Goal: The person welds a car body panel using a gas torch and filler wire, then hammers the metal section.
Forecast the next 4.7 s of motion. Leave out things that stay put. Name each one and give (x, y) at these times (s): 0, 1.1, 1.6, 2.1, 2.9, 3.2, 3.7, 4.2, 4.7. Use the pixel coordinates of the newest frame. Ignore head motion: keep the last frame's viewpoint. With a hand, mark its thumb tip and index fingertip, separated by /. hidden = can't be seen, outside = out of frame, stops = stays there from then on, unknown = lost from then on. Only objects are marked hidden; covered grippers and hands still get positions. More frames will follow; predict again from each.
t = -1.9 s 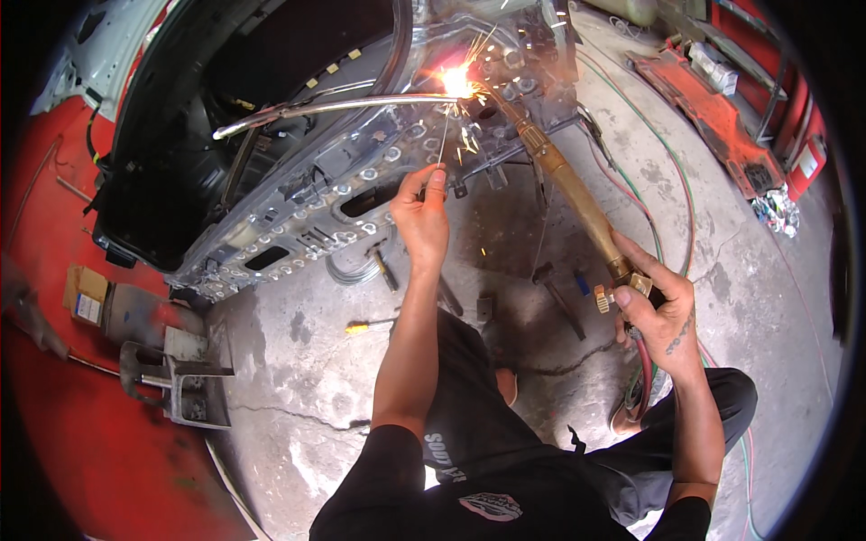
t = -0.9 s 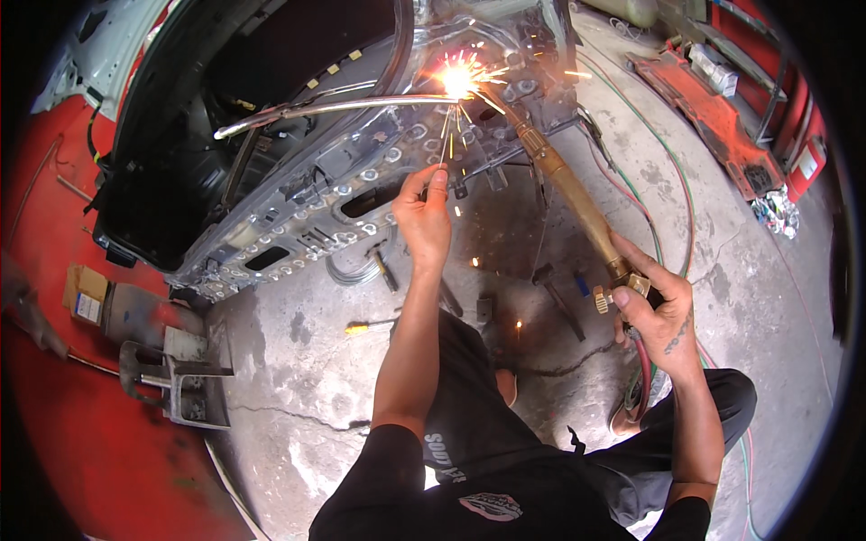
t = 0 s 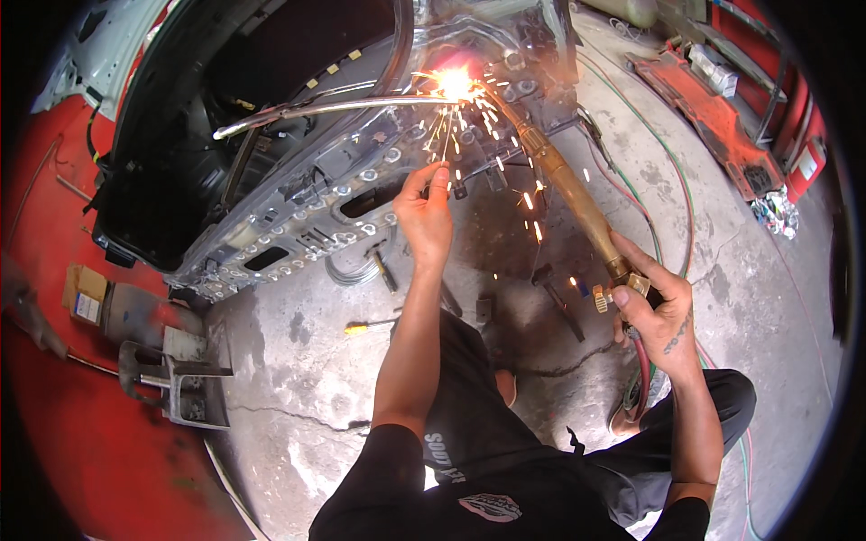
brass gas welding torch: (571, 189) (572, 189) (571, 189) (608, 207) (579, 303) (622, 293) (643, 295) (634, 293) (644, 298)
thin filler wire: (448, 137) (448, 136) (448, 136) (447, 198) (579, 274) (564, 284) hidden hidden hidden
left hand: (444, 171)/(445, 165) (446, 168)/(446, 160) (444, 170)/(446, 163) (452, 221)/(455, 219) (565, 301)/(571, 306) (561, 306)/(566, 313) (520, 227)/(525, 215) (246, 121)/(247, 121) (244, 128)/(244, 126)
right hand: (614, 292)/(612, 239) (615, 291)/(613, 239) (615, 294)/(614, 240) (637, 318)/(638, 263) (575, 372)/(592, 336) (609, 353)/(626, 324) (629, 354)/(644, 326) (624, 353)/(638, 324) (633, 354)/(646, 329)

